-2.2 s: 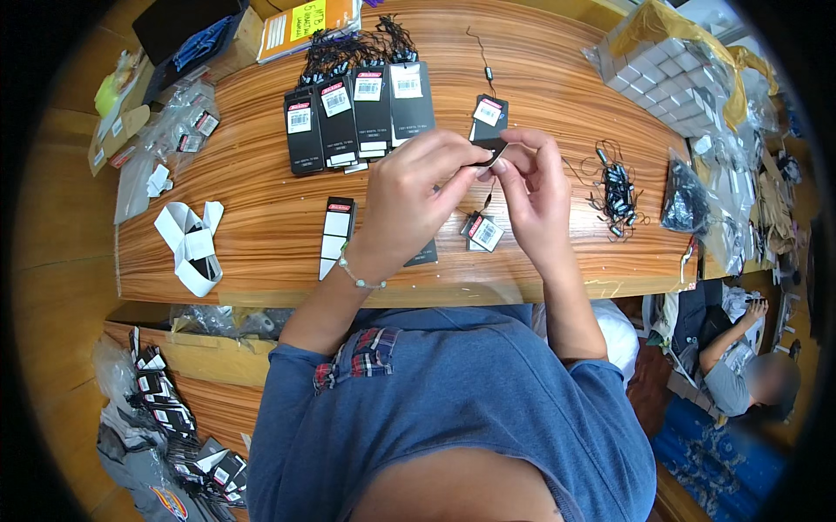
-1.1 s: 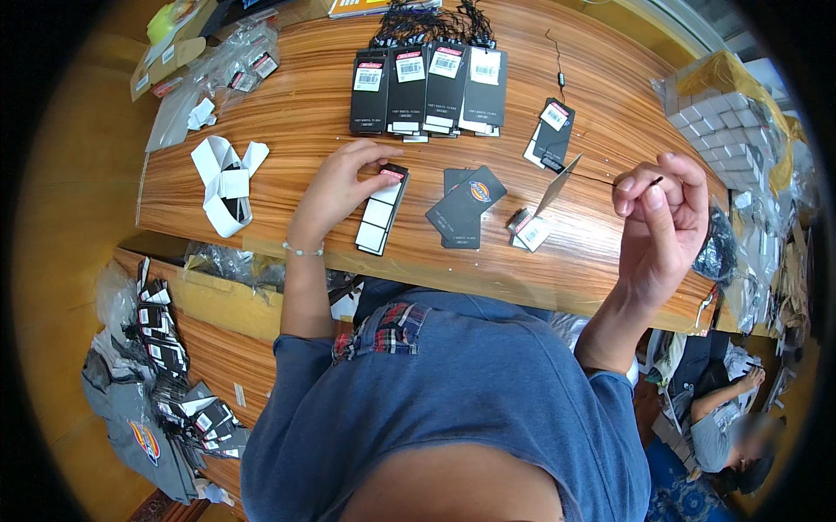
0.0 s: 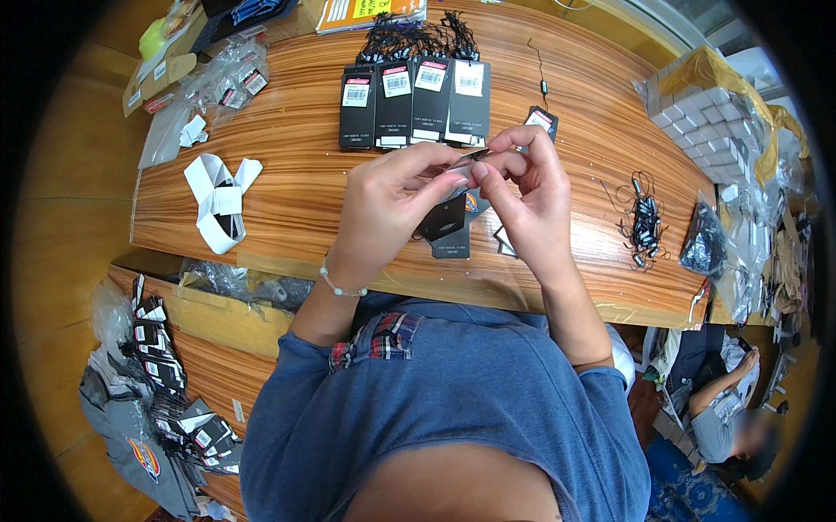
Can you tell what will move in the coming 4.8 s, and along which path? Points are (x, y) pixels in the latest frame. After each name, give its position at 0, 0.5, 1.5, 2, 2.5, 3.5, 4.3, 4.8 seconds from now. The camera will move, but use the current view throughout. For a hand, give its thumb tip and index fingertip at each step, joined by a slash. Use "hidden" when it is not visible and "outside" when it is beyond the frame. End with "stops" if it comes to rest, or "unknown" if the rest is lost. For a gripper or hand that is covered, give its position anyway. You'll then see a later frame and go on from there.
black hang tag with barcode label: (444, 217) (465, 217) (446, 200) (480, 187) (454, 143) (471, 175) (446, 205) (450, 208)
black string with plastic seal: hidden hidden (512, 152) (525, 145) (489, 158) (476, 151) (472, 170) (481, 181)
long white-paneled tag: (457, 170) (472, 167) (473, 189) (490, 166) (472, 151) (477, 174) (456, 199) (465, 203)
left hand: (457, 176)/(458, 158) (466, 181)/(467, 167) (436, 177)/(436, 175) (478, 190)/(468, 169) (457, 149)/(460, 134) (460, 145)/(464, 139) (462, 159)/(464, 163) unknown
right hand: (481, 166)/(491, 147) (486, 167)/(497, 148) (597, 122)/(585, 119) (585, 118)/(570, 110) (509, 151)/(499, 129) (491, 155)/(499, 135) (482, 177)/(490, 173) (487, 183)/(496, 178)

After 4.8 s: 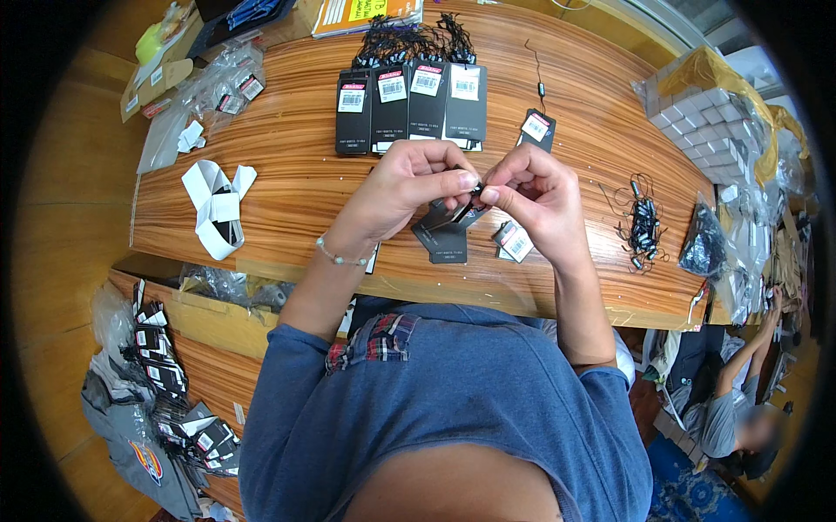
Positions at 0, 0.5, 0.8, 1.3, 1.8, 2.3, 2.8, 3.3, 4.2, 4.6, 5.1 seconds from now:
black hang tag with barcode label: (447, 215) (459, 220) (516, 218) (544, 169) (550, 155) (546, 151) (552, 165) (546, 165) (558, 166) stops
black string with plastic seal: (477, 191) (526, 156) (577, 143) (614, 119) (584, 97) (563, 103) (572, 113) stops
long white-paneled tag: (461, 213) (485, 250) (497, 270) (509, 198) (532, 180) (530, 179) hidden hidden hidden hidden hidden
right hand: (484, 190)/(493, 185) (510, 168)/(500, 165) (582, 146)/(566, 151) (675, 80)/(667, 80) (617, 35)/(608, 36) (581, 51)/(576, 52) (554, 157)/(559, 129) (546, 162)/(550, 132) (568, 159)/(570, 139) (516, 238)/(518, 215) (525, 234)/(532, 230)

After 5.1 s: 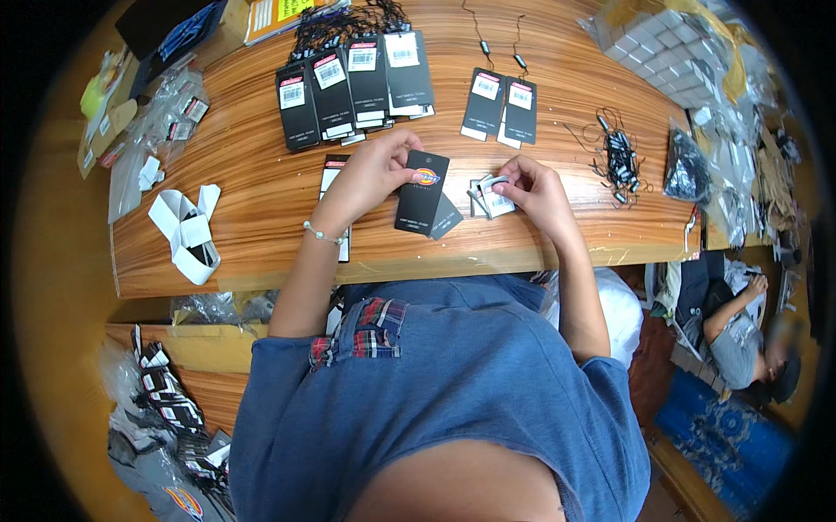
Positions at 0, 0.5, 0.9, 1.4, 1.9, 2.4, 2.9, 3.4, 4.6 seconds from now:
black logo hang tag: (421, 192) (421, 187) (473, 196) (466, 176) (503, 176) (560, 176) (495, 116) (503, 100) (491, 49)
small barcode tag: (495, 196) (497, 195) (482, 184) (477, 165) (510, 161) (569, 174) (498, 107) (511, 90) hidden
black string with plastic seal: hidden hidden hidden (603, 124) (664, 114) (593, 128) (589, 87) (507, 150) hidden
left hand: (420, 176)/(420, 153) (421, 162)/(423, 145) (463, 181)/(461, 158) (456, 160)/(460, 136) (494, 143)/(501, 127) (563, 159)/(570, 155) (483, 101)/(485, 82) (497, 88)/(494, 63) (522, 114)/(549, 106)
right hand: (497, 188)/(502, 182) (499, 180)/(507, 177) (483, 180)/(498, 170) (616, 125)/(619, 124) (669, 114)/(671, 104) (627, 104)/(628, 93) (633, 78)/(633, 66) (534, 98)/(537, 90) (563, 88)/(550, 78)

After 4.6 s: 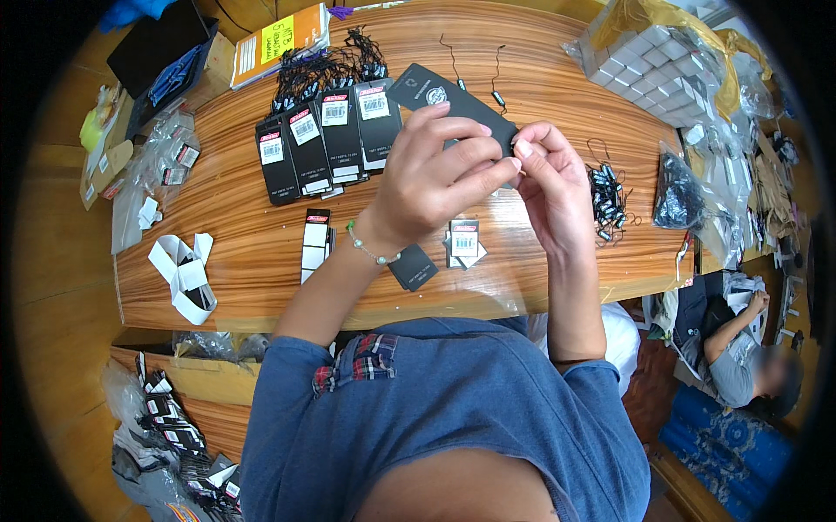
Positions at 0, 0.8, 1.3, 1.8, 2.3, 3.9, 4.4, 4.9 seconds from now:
black logo hang tag: (451, 108) (563, 199) (549, 190) (503, 204) (501, 206) (547, 239) (532, 225) (513, 210)
black string with plastic seal: hidden (611, 163) (564, 189) (514, 216) (558, 186) (536, 223) (531, 219) (564, 182)
long white-paneled tag: (315, 244) (315, 244) (317, 260) (486, 182) (393, 206) (526, 195) (542, 177) (506, 93)
left hand: (486, 176)/(512, 167) (339, 212)/(339, 202) (313, 238)/(309, 216) (489, 158)/(483, 141) (385, 179)/(381, 148) (538, 179)/(543, 154) (542, 181)/(553, 158) (547, 176)/(569, 164)
right hand: (529, 143)/(517, 132) (674, 160)/(681, 124) (645, 161)/(653, 127) (527, 162)/(537, 149) (593, 162)/(608, 146) (568, 176)/(580, 162) (573, 170)/(586, 157) (595, 158)/(587, 139)

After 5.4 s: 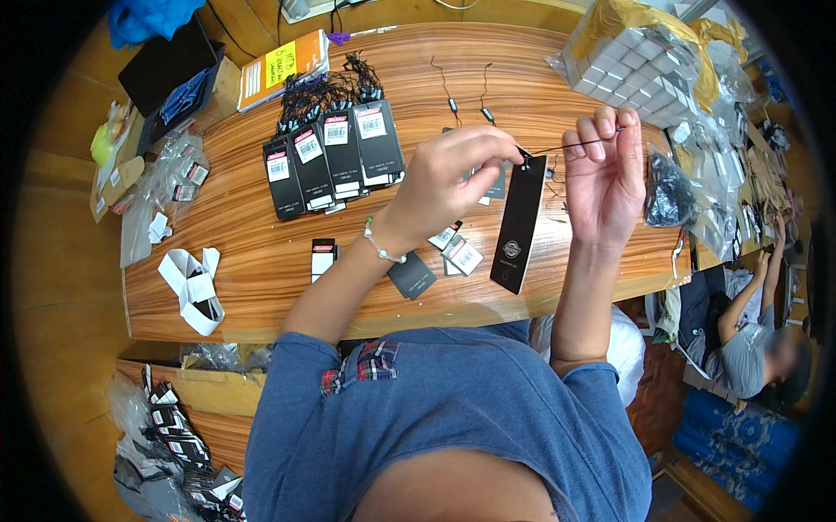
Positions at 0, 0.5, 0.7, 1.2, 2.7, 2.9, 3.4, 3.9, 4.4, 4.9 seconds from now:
black logo hang tag: (519, 224) (495, 211) (501, 181) (465, 172) (483, 156) (499, 171) (464, 178) (478, 174) (467, 184) (446, 198)
small barcode tag: hidden hidden hidden (478, 172) (493, 163) (488, 165) (472, 171) (467, 178) (462, 186) (457, 193)
black string with plastic seal: (568, 145) (546, 134) (549, 133) (569, 148) hidden hidden (540, 147) (499, 145) (495, 160) (493, 168)
long white-paneled tag: (533, 228) (497, 216) (532, 195) (509, 210) (513, 206) (514, 209) (495, 159) (478, 211) (474, 200) (427, 210)
left hand: (503, 166)/(511, 160) (531, 220)/(524, 153) (527, 207)/(528, 167) (486, 155)/(480, 149) (489, 158)/(487, 142) (499, 169)/(495, 153) (475, 145)/(477, 130) (485, 142)/(484, 126) (481, 150)/(482, 137) (486, 156)/(490, 146)
right hand: (640, 132)/(629, 124) (596, 134)/(591, 123) (607, 134)/(604, 123) (624, 134)/(617, 127) (546, 130)/(541, 128) (553, 132)/(545, 130) (573, 131)/(570, 127) (514, 154)/(516, 144) (504, 162)/(515, 160) (500, 168)/(517, 156)

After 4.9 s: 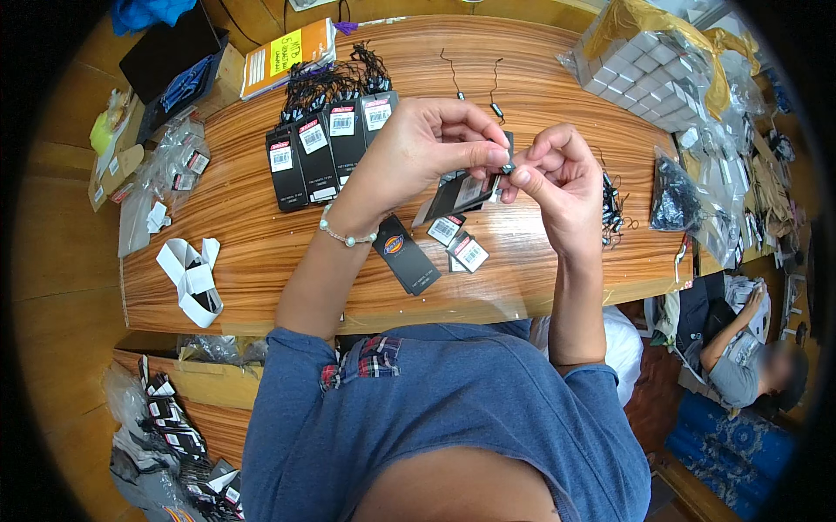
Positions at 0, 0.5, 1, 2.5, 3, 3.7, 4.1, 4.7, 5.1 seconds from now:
black logo hang tag: (457, 194) (486, 172) (508, 154) (458, 157) stops
small barcode tag: (470, 191) hidden hidden (466, 140) stops
black string with plastic seal: (507, 167) (526, 125) (551, 123) (473, 93) (458, 104) (474, 100) stops
long white-paneled tag: (438, 206) (482, 183) hidden (450, 191) stops
small barcode tag: (445, 228) (445, 228) (445, 228) (445, 228) (445, 228) (444, 225) (426, 233) (419, 250) (405, 238)
left hand: (500, 154)/(504, 144) (501, 110)/(503, 81) (529, 186)/(524, 119) (462, 133)/(461, 117) (412, 210)/(404, 165) (403, 258)/(377, 224) (384, 248)/(374, 226) (403, 242)/(401, 219) (388, 230)/(389, 212)
right hand: (514, 167)/(531, 155) (518, 139)/(507, 136) (568, 114)/(545, 119) (484, 23)/(473, 33) (467, 48)/(462, 45) (454, 229)/(471, 213) (435, 226)/(440, 216) (422, 248)/(427, 221) (614, 179)/(613, 172)

